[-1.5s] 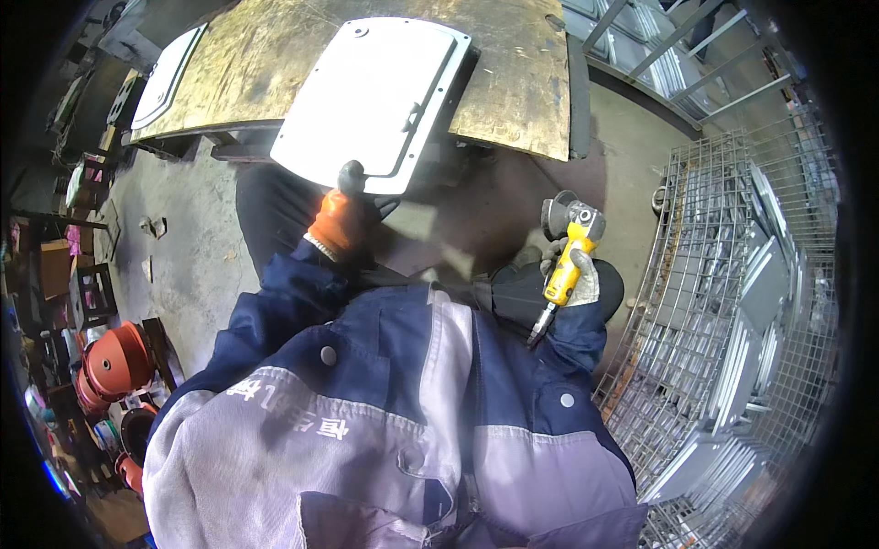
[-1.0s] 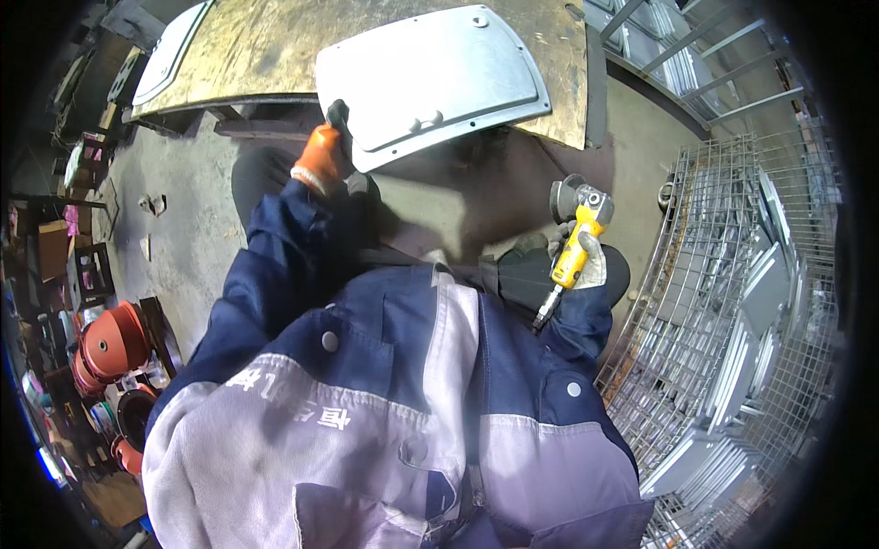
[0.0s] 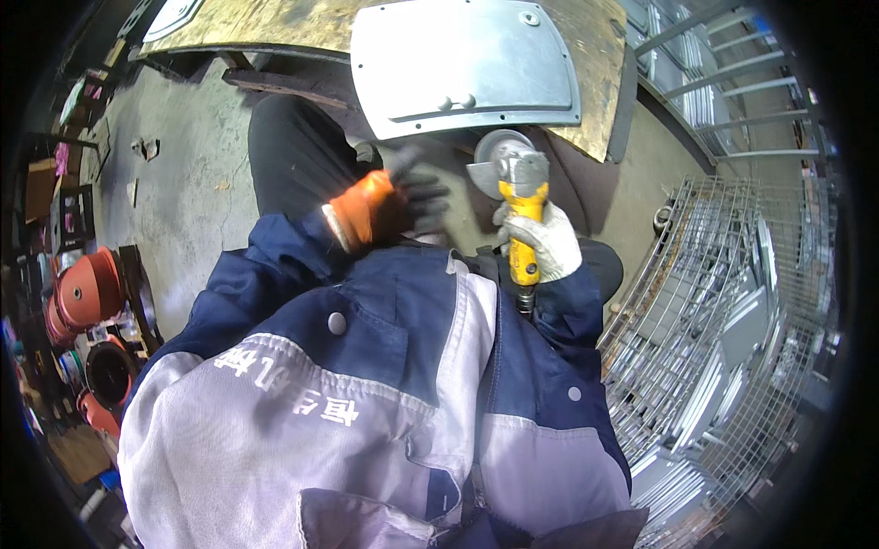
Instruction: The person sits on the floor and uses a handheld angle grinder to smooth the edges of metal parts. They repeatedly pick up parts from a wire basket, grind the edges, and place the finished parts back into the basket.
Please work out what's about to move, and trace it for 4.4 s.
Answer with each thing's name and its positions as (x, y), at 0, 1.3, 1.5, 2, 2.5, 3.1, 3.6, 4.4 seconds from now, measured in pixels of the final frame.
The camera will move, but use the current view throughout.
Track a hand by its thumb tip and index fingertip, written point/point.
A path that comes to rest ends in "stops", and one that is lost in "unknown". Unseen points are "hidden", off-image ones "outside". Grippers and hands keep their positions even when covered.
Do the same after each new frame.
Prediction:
yellow angle grinder: (522, 199) (528, 180) (507, 146) (495, 119) (570, 140) (421, 145) (387, 140) (541, 175)
left hand: (422, 209)/(438, 193) (349, 115)/(371, 114) (460, 169)/(485, 181) (485, 157)/(503, 149) (566, 193)/(581, 181) (408, 162)/(421, 185) (373, 166)/(373, 183) (539, 187)/(536, 202)
right hand: (506, 219)/(508, 202) (514, 200)/(519, 191) (495, 170)/(500, 160) (484, 140)/(486, 131) (559, 158)/(562, 154) (419, 170)/(414, 156) (382, 164)/(389, 152) (525, 197)/(525, 175)

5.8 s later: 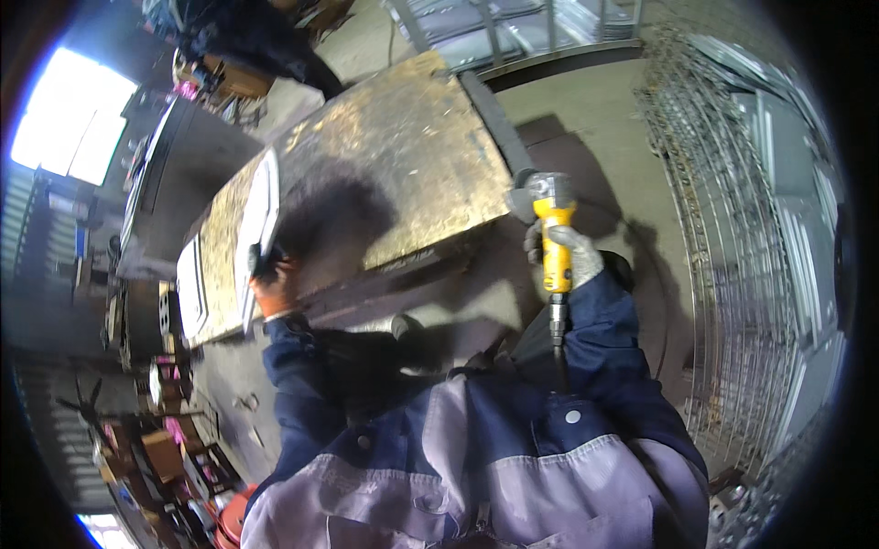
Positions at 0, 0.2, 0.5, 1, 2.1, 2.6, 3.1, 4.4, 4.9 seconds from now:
yellow angle grinder: (555, 225) (527, 224) (511, 228) (467, 194) (458, 200) (458, 200) (458, 200) (470, 187) (497, 241)
gray metal cover plate: (260, 226) (263, 202) (265, 241) (265, 241) (265, 241) (265, 241) (265, 241) (265, 241) hidden
gray metal cover plate: hidden hidden hidden hidden (818, 257) (817, 241) (808, 182) (363, 272) (368, 236)
left hand: (278, 260)/(270, 254) (258, 200)/(276, 195) (346, 200)/(367, 179) (416, 263)/(442, 256) (524, 326)/(539, 312) (506, 312)/(513, 303) (498, 310)/(519, 307) (382, 345)/(399, 338) (373, 295)/(383, 298)
right hand: (554, 230)/(535, 227) (517, 225)/(502, 224) (494, 227)/(487, 231) (454, 200)/(462, 193) (821, 319)/(810, 327) (824, 286)/(823, 287) unknown

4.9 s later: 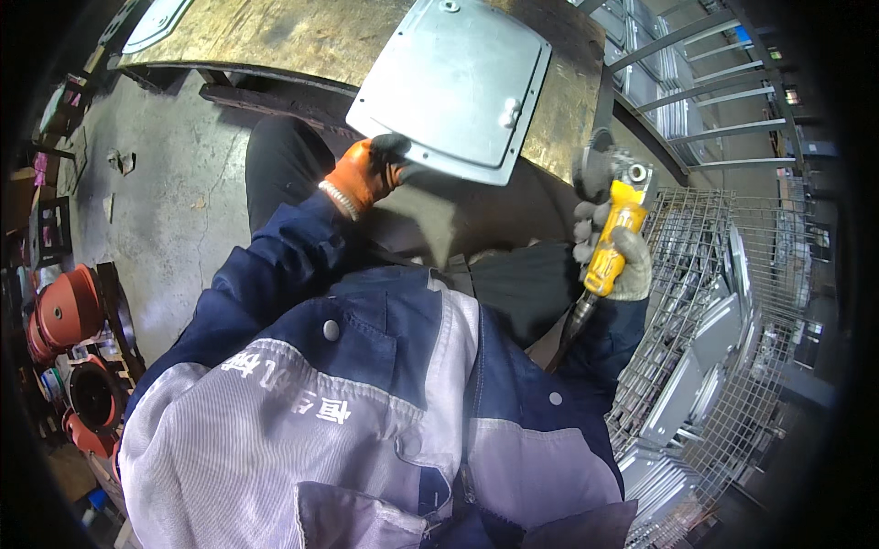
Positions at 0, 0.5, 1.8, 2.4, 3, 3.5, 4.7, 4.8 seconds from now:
yellow angle grinder: (621, 222) (450, 189) (473, 198) (412, 180) (408, 187) (480, 224) (560, 273) (558, 272)
gray metal cover plate: (453, 86) (444, 93) stops
left hand: (393, 135)/(402, 146) (442, 210)/(475, 227) (476, 224)/(505, 215) (405, 197)/(433, 213) (420, 239)/(423, 203) (479, 244)/(482, 256) (335, 106)/(357, 112) (333, 101)/(354, 107)
right hand: (622, 232)/(602, 213) (448, 215)/(445, 191) (476, 217)/(482, 202) (406, 208)/(410, 181) (407, 216)/(415, 195) (467, 255)/(478, 240) (560, 290)/(548, 257) (557, 293)/(545, 258)

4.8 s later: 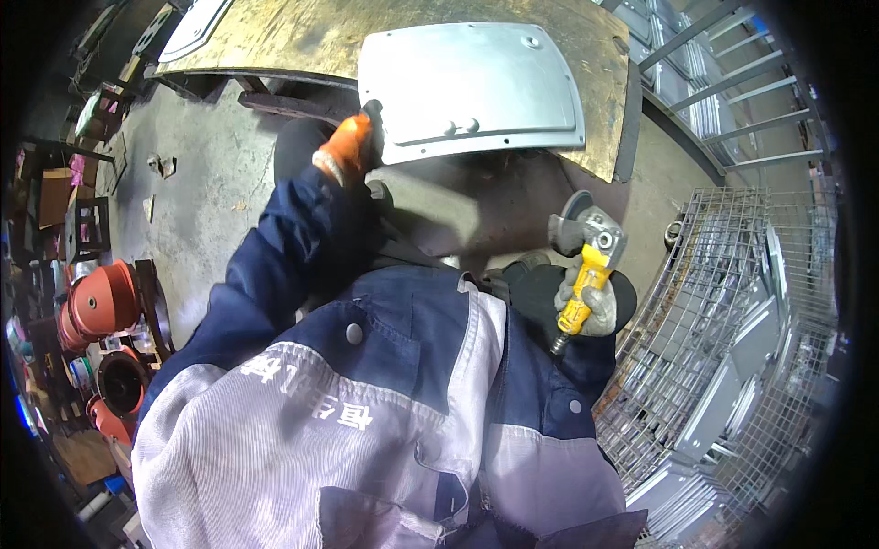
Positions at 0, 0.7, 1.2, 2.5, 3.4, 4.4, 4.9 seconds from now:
yellow angle grinder: (592, 266) (443, 141) (477, 157) (613, 219) (454, 174) (634, 275) (626, 273)
gray metal cover plate: (470, 88) (486, 86) (486, 86) (486, 86) (486, 86) (494, 83) (437, 90)
left hand: (367, 102)/(387, 108) (417, 167)/(453, 168) (459, 194)/(486, 201) (601, 230)/(600, 256) (450, 182)/(448, 208) (516, 145)/(533, 155) (426, 166)/(423, 124)
right hand: (592, 289)/(581, 255) (429, 157)/(437, 148) (471, 179)/(484, 167) (598, 227)/(600, 219) (450, 198)/(453, 179) (637, 288)/(630, 258) (631, 279)/(623, 260)

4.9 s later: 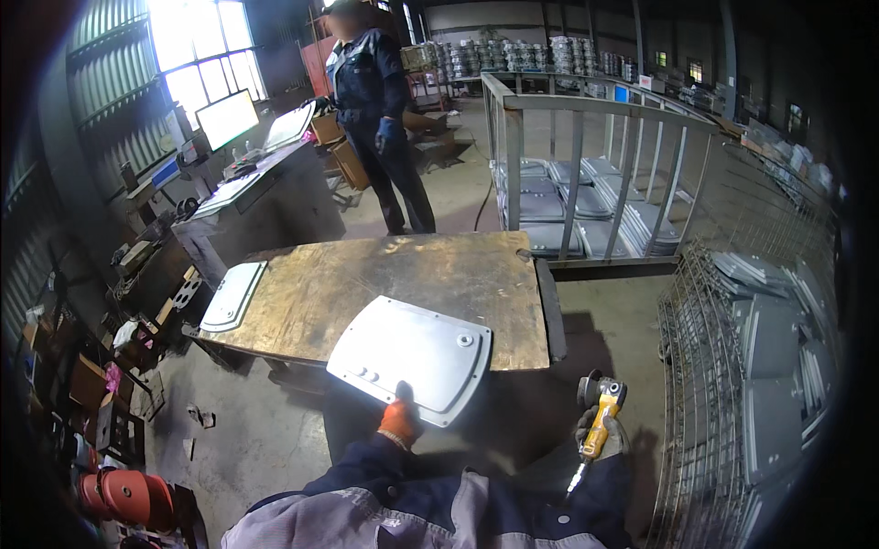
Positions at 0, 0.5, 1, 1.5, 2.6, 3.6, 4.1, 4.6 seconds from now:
yellow angle grinder: (603, 414) (600, 409) (576, 424) (460, 407) (452, 392) (391, 407) (458, 408) (551, 409)
gray metal cover plate: (411, 357) (422, 331) (414, 331) (398, 339) (398, 339) (398, 339) (398, 339) (406, 332)
left hand: (420, 414)/(409, 384) (383, 359)/(378, 339) (403, 384)/(415, 382) (389, 402)/(407, 398) (442, 396)/(468, 399) (416, 434)/(404, 412) (462, 419)/(473, 418) (425, 368)/(449, 367)
right hand: (608, 416)/(597, 408) (604, 414)/(591, 402) (584, 432)/(569, 420) (452, 423)/(454, 408) (454, 402)/(453, 391) (397, 417)/(400, 412) (473, 420)/(466, 406) (548, 418)/(541, 405)

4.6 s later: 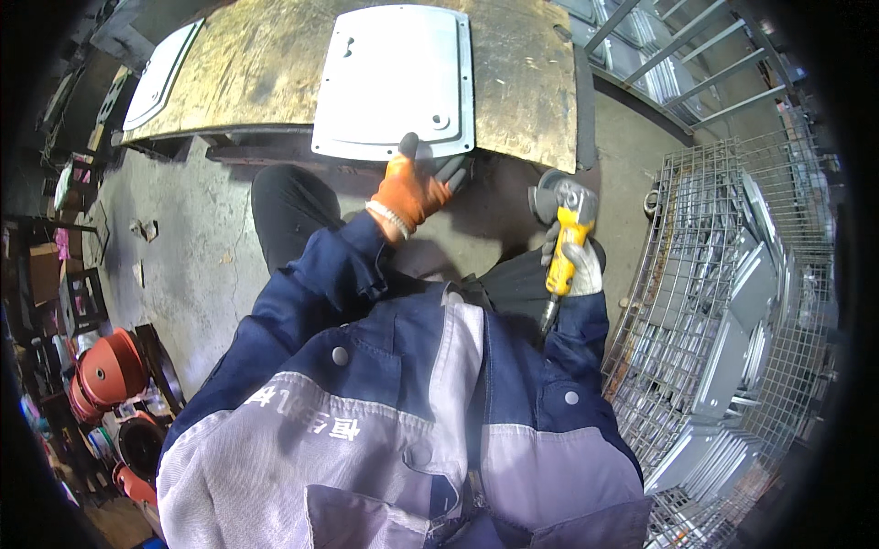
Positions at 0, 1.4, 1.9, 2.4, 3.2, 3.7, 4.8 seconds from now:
yellow angle grinder: (571, 233) (568, 257) (367, 162) (401, 162) (543, 181) (344, 179) (465, 196)
gray metal cover plate: (396, 82) (420, 91) stops
left hand: (415, 134)/(446, 138) (249, 100)/(244, 101) (352, 187)/(375, 198) (386, 175)/(401, 203) (535, 184)/(540, 212) (360, 219)/(358, 188) (472, 208)/(482, 220)
right hand: (568, 245)/(557, 222) (574, 275)/(552, 245) (366, 180)/(370, 172) (397, 178)/(404, 170) (532, 192)/(534, 182) (355, 196)/(356, 184) (476, 213)/(474, 191)

